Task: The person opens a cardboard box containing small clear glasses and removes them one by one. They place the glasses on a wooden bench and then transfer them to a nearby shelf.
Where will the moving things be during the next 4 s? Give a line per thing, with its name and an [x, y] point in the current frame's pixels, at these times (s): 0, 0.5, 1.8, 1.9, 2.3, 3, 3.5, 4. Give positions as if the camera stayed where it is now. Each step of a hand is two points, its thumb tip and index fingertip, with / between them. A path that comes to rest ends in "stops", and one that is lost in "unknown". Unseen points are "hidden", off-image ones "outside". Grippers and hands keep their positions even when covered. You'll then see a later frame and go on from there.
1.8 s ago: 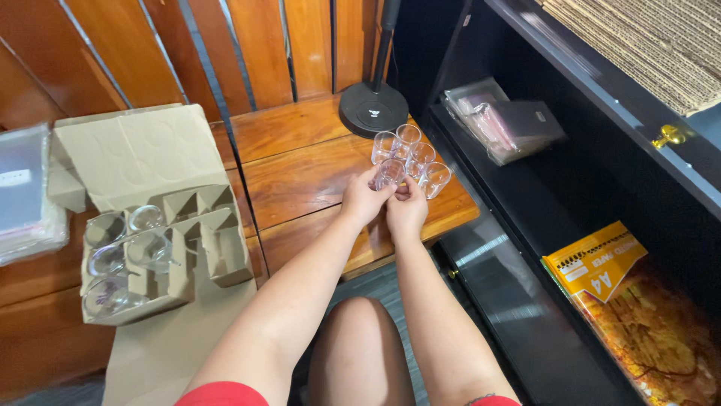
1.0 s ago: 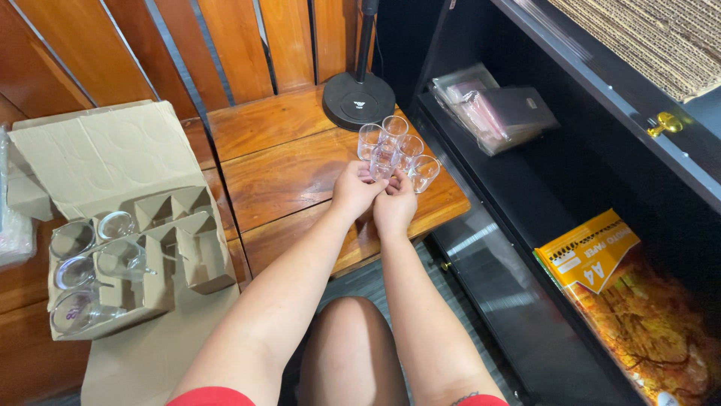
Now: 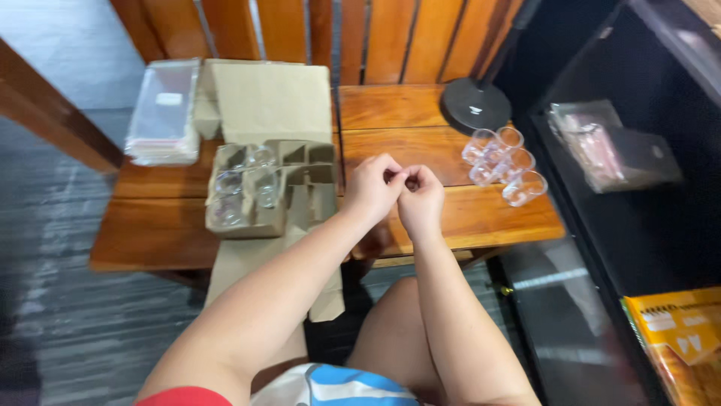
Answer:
small clear shot glass: [266, 188] [266, 180] [267, 178] [267, 170] [299, 146] [428, 157] [485, 181] [500, 185]
left hand: [402, 176]/[399, 171] [261, 176]/[257, 167] [257, 192]/[252, 163] [258, 186]/[250, 156] [293, 159]/[281, 131] [426, 166]/[421, 137] [486, 190]/[482, 167] [501, 203]/[487, 180]
right hand: [397, 177]/[398, 175] [271, 186]/[274, 170] [264, 193]/[279, 163] [264, 188]/[279, 156] [294, 163]/[314, 128] [415, 176]/[445, 154] [476, 194]/[505, 183] [492, 196]/[514, 189]

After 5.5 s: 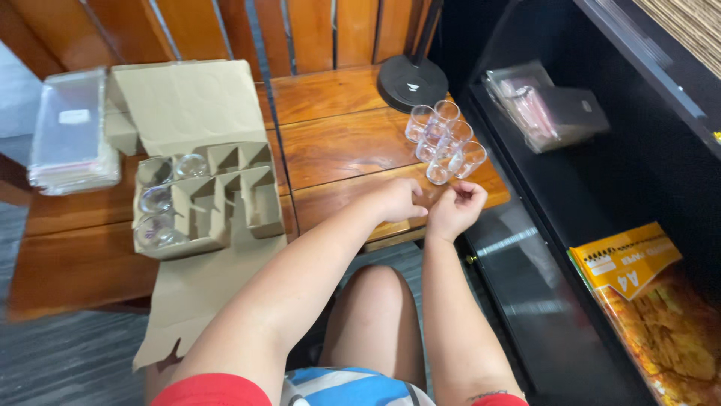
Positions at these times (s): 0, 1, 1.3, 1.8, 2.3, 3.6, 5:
small clear shot glass: [191, 167] [182, 168] [181, 169] [175, 164] [190, 151] [348, 129] [382, 128]
left hand: [426, 214]/[420, 196] [171, 179]/[172, 162] [158, 162]/[164, 169] [141, 169]/[159, 172] [177, 163]/[167, 147] [354, 146]/[341, 121] [390, 147]/[374, 129]
right hand: [455, 189]/[467, 187] [192, 162]/[179, 155] [197, 173]/[195, 166] [178, 173]/[186, 153] [192, 149]/[193, 120] [344, 144]/[366, 128] [373, 147]/[396, 136]

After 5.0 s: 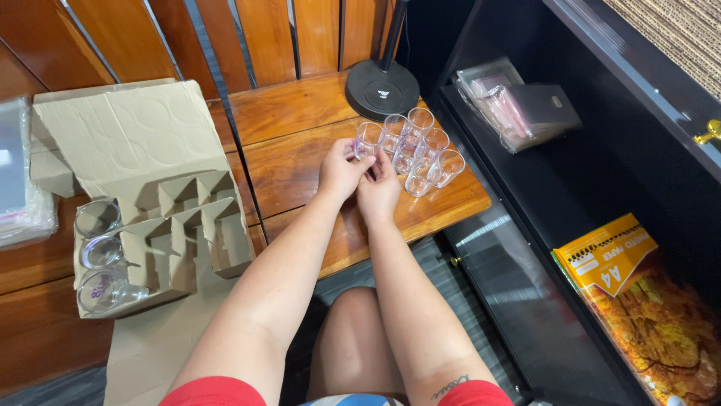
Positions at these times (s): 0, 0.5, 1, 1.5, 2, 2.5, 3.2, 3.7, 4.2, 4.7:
small clear shot glass: [107, 290] [107, 290] [107, 290] [107, 290] [106, 291] [105, 292] [109, 291] [106, 287] [113, 223] [332, 149]
left hand: [376, 159]/[356, 141] [376, 162]/[358, 138] [375, 163]/[348, 139] [328, 172]/[321, 166] [171, 214]/[170, 205] [102, 307]/[87, 281] [98, 311]/[81, 284] [102, 306]/[81, 276] [114, 240]/[79, 213] [331, 156]/[320, 125]
right hand: [358, 161]/[380, 147] [359, 165]/[380, 148] [360, 167]/[373, 157] [316, 175]/[319, 163] [162, 229]/[159, 202] [133, 294]/[119, 267] [148, 292]/[134, 266] [133, 297]/[121, 267] [126, 241]/[119, 203] [335, 167]/[347, 139]

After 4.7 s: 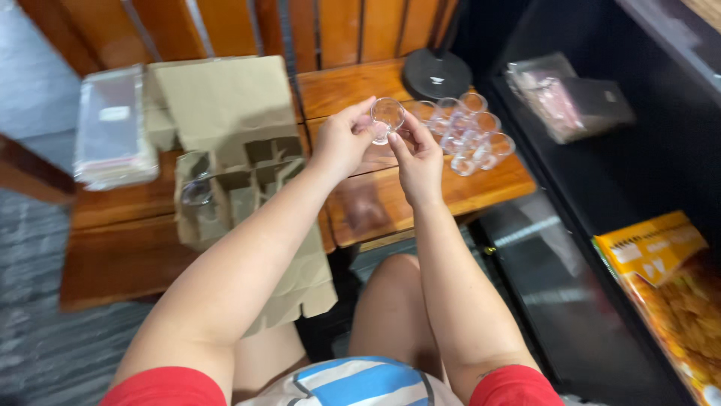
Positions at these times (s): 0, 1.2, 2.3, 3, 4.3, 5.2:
small clear shot glass: [384, 120] [431, 142] [426, 138] stops
small clear shot glass: [197, 193] [197, 193] [197, 193] [197, 193] [185, 195] [218, 135]
left hand: [383, 126]/[376, 98] [432, 150]/[421, 135] [440, 159]/[420, 144] [279, 164]/[275, 145] [168, 216]/[173, 203] [211, 144]/[175, 139]
right hand: [387, 134]/[401, 109] [425, 155]/[449, 140] [427, 158]/[440, 154] [268, 160]/[276, 149] [197, 212]/[181, 187] [224, 152]/[229, 117]

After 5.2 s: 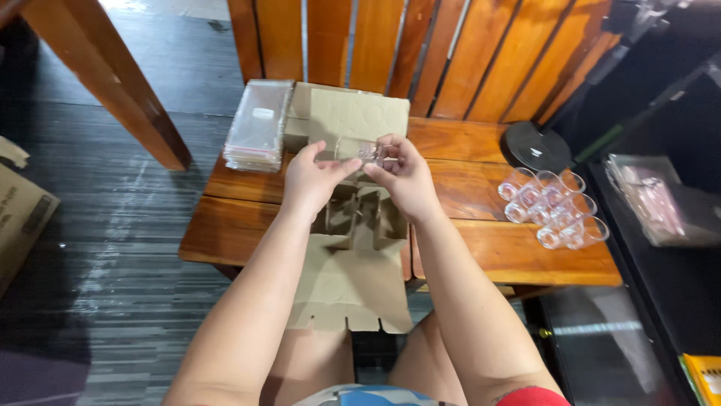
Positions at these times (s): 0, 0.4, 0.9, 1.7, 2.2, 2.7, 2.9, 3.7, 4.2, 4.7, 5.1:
small clear shot glass: [359, 152] [429, 156] [487, 188] [524, 224] [531, 221] stops
left hand: [360, 159]/[324, 147] [447, 165]/[427, 155] [498, 208]/[486, 180] [525, 243]/[513, 221] [529, 238]/[519, 218] [528, 236]/[515, 218] [529, 242]/[512, 224] [402, 181]/[397, 176] [296, 176]/[296, 164] [296, 183]/[298, 163] [305, 186]/[303, 161]
right hand: [366, 167]/[378, 141] [430, 181]/[446, 164] [474, 209]/[493, 193] [520, 237]/[536, 232] [524, 234]/[540, 232] [529, 236]/[544, 233] [527, 239]/[538, 242] [399, 184]/[397, 172] [326, 178]/[323, 161] [323, 179]/[324, 165] [322, 181]/[323, 171]

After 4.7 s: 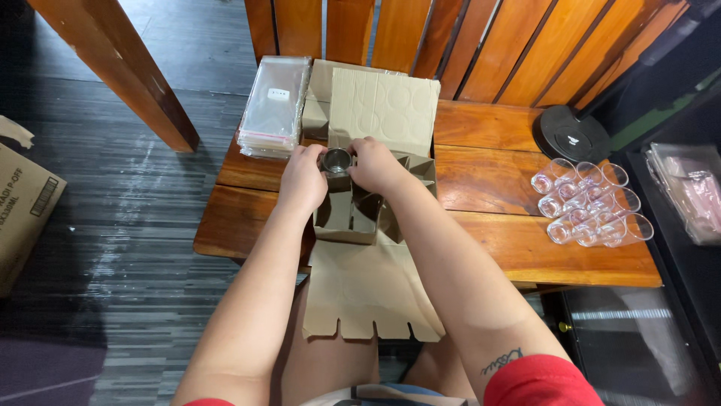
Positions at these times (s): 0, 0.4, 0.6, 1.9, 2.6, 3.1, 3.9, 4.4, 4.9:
small clear shot glass: [336, 162] [337, 163] [337, 164] [450, 153] [542, 199] [549, 216] [541, 220] [545, 225] [545, 225]
left hand: [322, 174]/[325, 153] [332, 178]/[329, 150] [334, 181]/[330, 151] [450, 168]/[443, 128] [537, 212]/[546, 184] [541, 229]/[548, 200] [541, 234]/[534, 202] [402, 198]/[404, 179] [327, 208]/[335, 194]
right hand: [350, 170]/[350, 155] [349, 172]/[349, 161] [341, 176]/[348, 162] [446, 174]/[470, 136] [534, 213]/[567, 199] [538, 228]/[567, 221] [550, 238]/[560, 238] [474, 262]/[468, 257] [416, 294]/[428, 285]

